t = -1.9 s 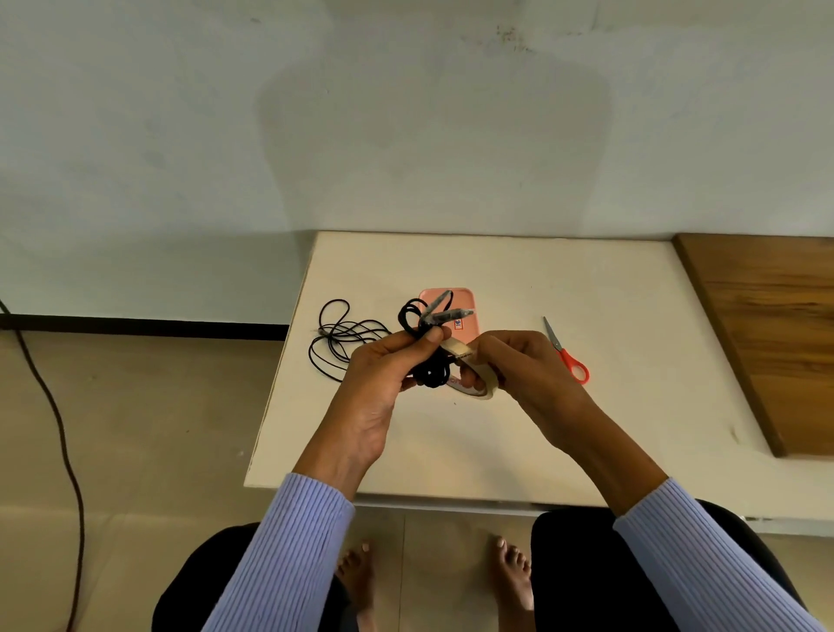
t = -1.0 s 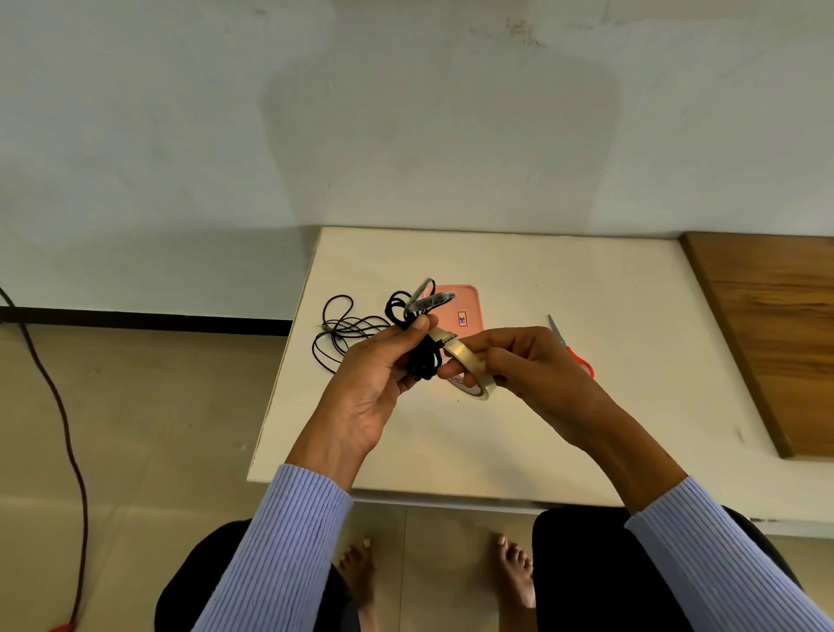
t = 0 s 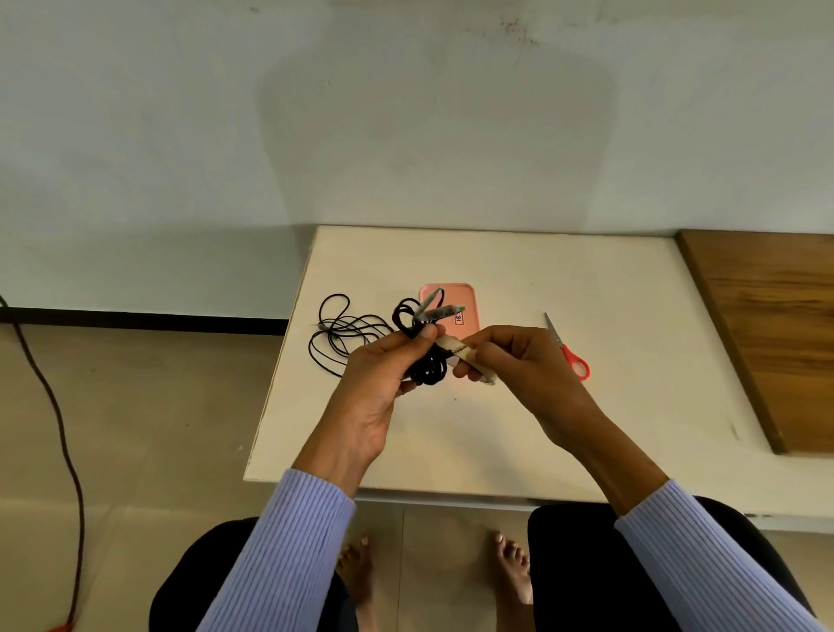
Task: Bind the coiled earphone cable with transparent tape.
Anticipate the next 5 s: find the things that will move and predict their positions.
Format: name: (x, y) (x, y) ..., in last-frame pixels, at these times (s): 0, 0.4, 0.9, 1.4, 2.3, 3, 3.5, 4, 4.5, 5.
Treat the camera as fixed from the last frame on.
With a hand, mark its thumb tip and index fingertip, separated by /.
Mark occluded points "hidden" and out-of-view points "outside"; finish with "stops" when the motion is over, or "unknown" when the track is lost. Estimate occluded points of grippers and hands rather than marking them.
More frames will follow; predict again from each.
coiled black earphone cable with silver ends: (422, 339) (408, 329) (400, 326) (394, 324) (389, 324) (419, 331) (407, 328) (401, 326) (396, 324) (385, 323)
roll of transparent tape: (467, 360) (455, 359) (449, 355) (443, 356) (437, 349) (469, 352) (454, 354) (447, 354) (443, 352) (433, 351)
left hand: (438, 330)/(446, 331) (420, 318)/(428, 316) (412, 314)/(420, 314) (404, 312)/(415, 313) (396, 312)/(406, 313) (434, 323)/(442, 326) (424, 315)/(428, 315) (412, 316)/(418, 315) (406, 311)/(413, 314) (394, 312)/(402, 311)
right hand: (474, 349)/(452, 359) (467, 351)/(437, 350) (471, 359)/(433, 360) (472, 368)/(430, 354) (456, 350)/(430, 346) (475, 335)/(456, 352) (472, 350)/(440, 341) (472, 353)/(437, 347) (468, 357)/(436, 345) (464, 366)/(426, 340)

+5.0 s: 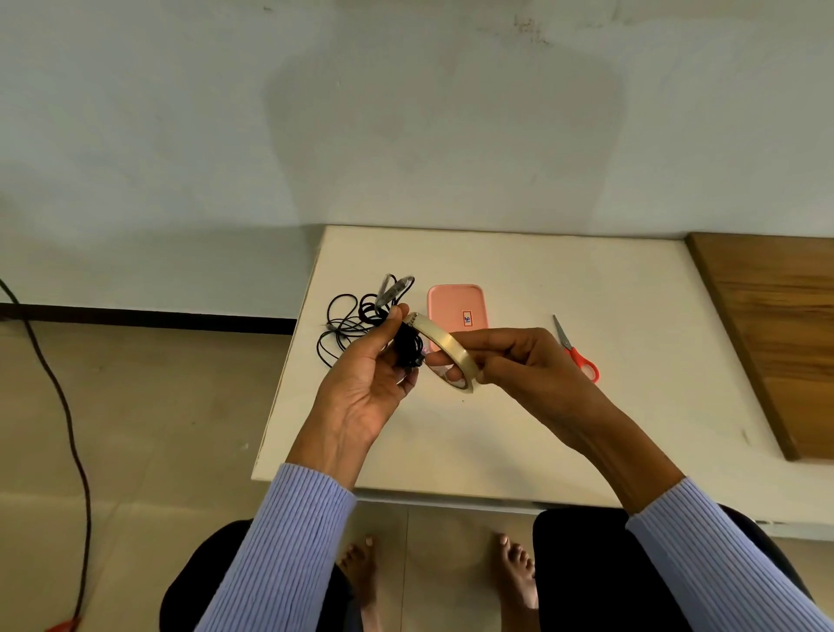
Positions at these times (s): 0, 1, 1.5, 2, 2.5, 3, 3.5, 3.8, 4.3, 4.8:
coiled black earphone cable with silver ends: (395, 324) (396, 325) (415, 331) (415, 329) (413, 328) (407, 328) (412, 330) (422, 329) (427, 346) (422, 341)
roll of transparent tape: (443, 353) (441, 344) (460, 360) (460, 359) (459, 361) (456, 360) (459, 354) (469, 336) (464, 380) (453, 379)
left hand: (404, 313)/(412, 313) (398, 308)/(411, 314) (430, 319)/(436, 320) (429, 315)/(435, 316) (425, 316)/(431, 316) (419, 317)/(425, 316) (422, 316)/(428, 316) (437, 325)/(448, 317) (440, 341)/(448, 342) (438, 330)/(444, 328)
right hand: (474, 368)/(436, 342) (473, 346)/(453, 344) (464, 356)/(444, 347) (472, 350)/(446, 347) (475, 352)/(444, 347) (463, 346)/(442, 348) (462, 330)/(456, 346) (500, 329)/(485, 345) (464, 354)/(456, 346) (465, 359)/(446, 379)

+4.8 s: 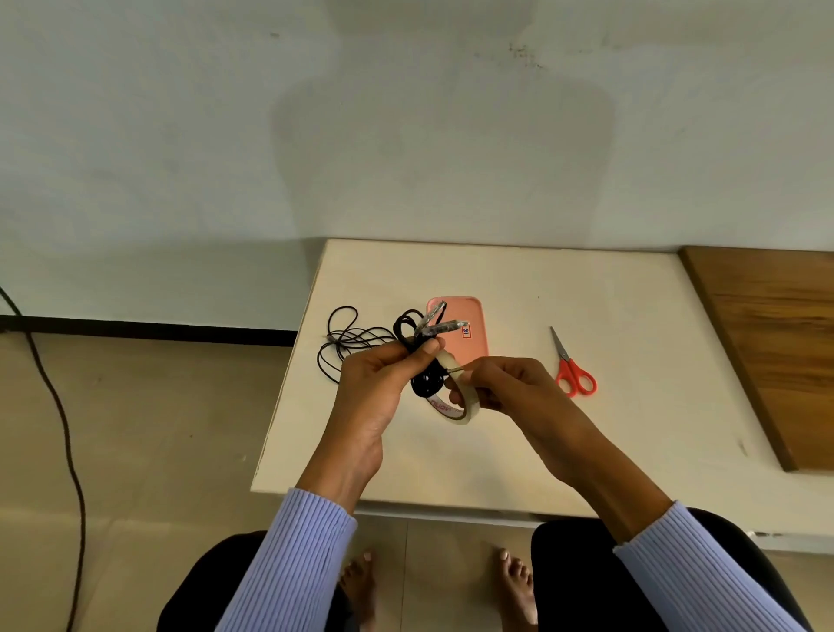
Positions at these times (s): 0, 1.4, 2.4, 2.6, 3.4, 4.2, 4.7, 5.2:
coiled black earphone cable with silver ends: (422, 352) (432, 339) (434, 334) (429, 333) (414, 345) (389, 379) (437, 378) (437, 367)
roll of transparent tape: (452, 390) (462, 375) (453, 374) (450, 374) (435, 389) (439, 390) (464, 421) (470, 421)
left hand: (438, 341)/(444, 339) (446, 333)/(456, 323) (447, 329)/(456, 317) (445, 326)/(453, 317) (429, 336)/(434, 337) (406, 373)/(412, 374) (449, 379)/(465, 366) (448, 369)/(465, 360)
right hand: (464, 370)/(446, 389) (478, 359)/(454, 371) (475, 366)/(458, 373) (471, 368)/(450, 373) (463, 368)/(456, 366) (475, 365)/(473, 362) (477, 363)/(474, 356) (465, 352)/(466, 346)

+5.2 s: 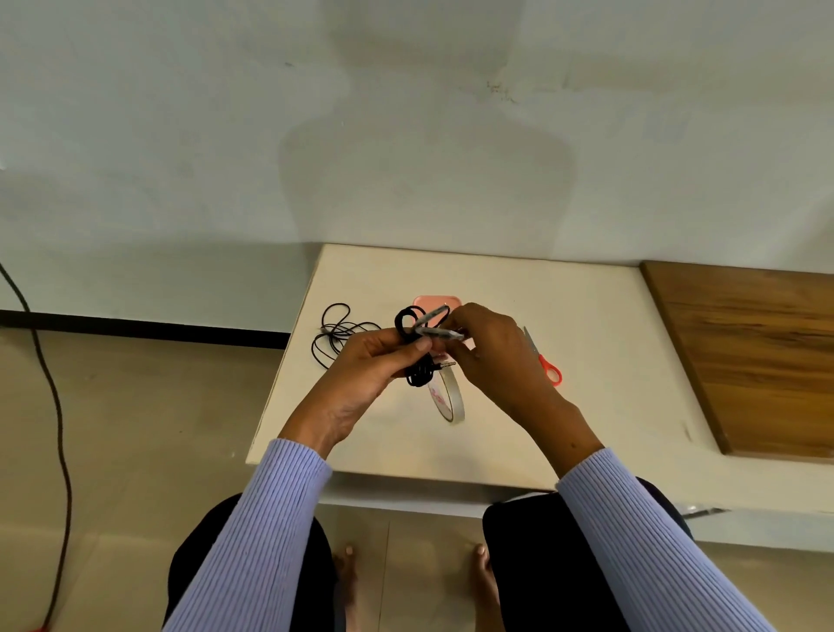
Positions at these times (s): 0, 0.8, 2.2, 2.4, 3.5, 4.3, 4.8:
coiled black earphone cable with silver ends: (418, 345) (394, 331) (453, 326) (453, 331) (417, 322) (426, 321) (414, 315)
roll of transparent tape: (446, 392) (447, 394) (456, 403) (456, 408) (448, 399) (436, 387) (437, 384)
red-handled scissors: (541, 358) (541, 358) (525, 374) (513, 391) (486, 372) (445, 388) (452, 391)
left hand: (427, 345)/(442, 338) (404, 329)/(419, 329) (465, 323)/(478, 321) (462, 326)/(475, 324) (425, 317)/(438, 315) (430, 315)/(443, 312) (419, 310)/(435, 307)
right hand: (443, 335)/(444, 331) (433, 363)/(423, 354) (521, 395)/(522, 384) (520, 408)/(519, 411) (476, 392)/(464, 382) (466, 368)/(401, 389) (452, 377)/(422, 400)

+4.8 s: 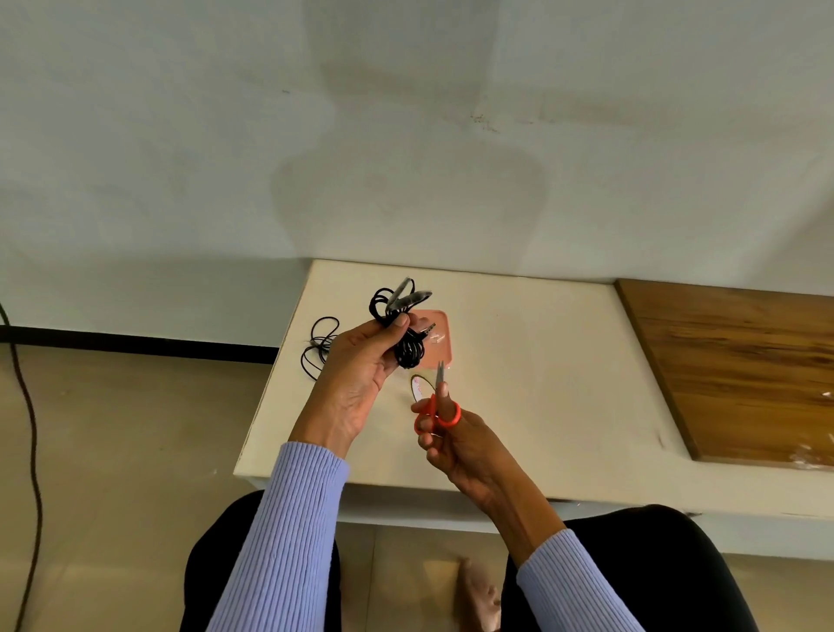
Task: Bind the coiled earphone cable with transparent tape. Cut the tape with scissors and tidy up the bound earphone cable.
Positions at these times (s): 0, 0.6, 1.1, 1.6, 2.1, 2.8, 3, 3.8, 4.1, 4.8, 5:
coiled black earphone cable with silver ends: (403, 326) (390, 322) (395, 331) (397, 332) (396, 344) (384, 342) (390, 339) (374, 334) (375, 335) (375, 343) (373, 344)
roll of transparent tape: (424, 394) (454, 423) stops
red-handled scissors: (438, 399) (506, 400) (507, 382) (500, 378) (509, 358) stops
left hand: (407, 321)/(422, 319) (396, 316)/(408, 313) (401, 325)/(413, 323) (401, 329)/(413, 326) (402, 340)/(414, 339) (390, 336)/(401, 338) (395, 335)/(407, 335) (377, 329)/(387, 329) (380, 330)/(392, 329) (377, 334)/(387, 333) (376, 337)/(386, 336)
right hand: (438, 385)/(410, 409) (487, 397)/(487, 408) (492, 399)/(520, 385) (502, 401)/(500, 390) (434, 341)/(425, 347) (431, 352)/(421, 349) (426, 360)/(426, 352) (433, 363)/(416, 349) (430, 342)/(422, 353) (422, 368)/(417, 351) (429, 372)/(413, 355)

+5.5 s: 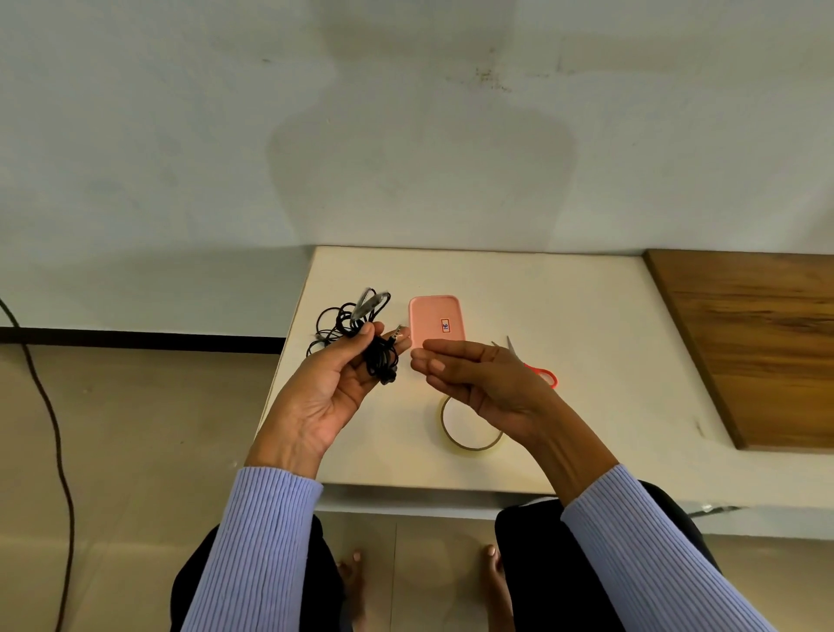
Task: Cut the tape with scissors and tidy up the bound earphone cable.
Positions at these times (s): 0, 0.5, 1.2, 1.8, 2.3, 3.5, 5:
coiled black earphone cable with silver ends: (371, 336) (399, 350) (427, 365) (445, 365) (445, 357) (477, 427) (472, 449)
left hand: (374, 329)/(384, 328) (405, 344)/(419, 342) (436, 357)/(448, 364) (444, 359)/(471, 352) (437, 340)/(469, 355) (479, 420)/(484, 421) (481, 485)/(503, 461)
right hand: (433, 369)/(419, 347) (427, 360)/(426, 360) (424, 362)/(424, 362) (447, 361)/(450, 367) (454, 350)/(452, 358) (469, 424)/(466, 441) (472, 450)/(448, 437)

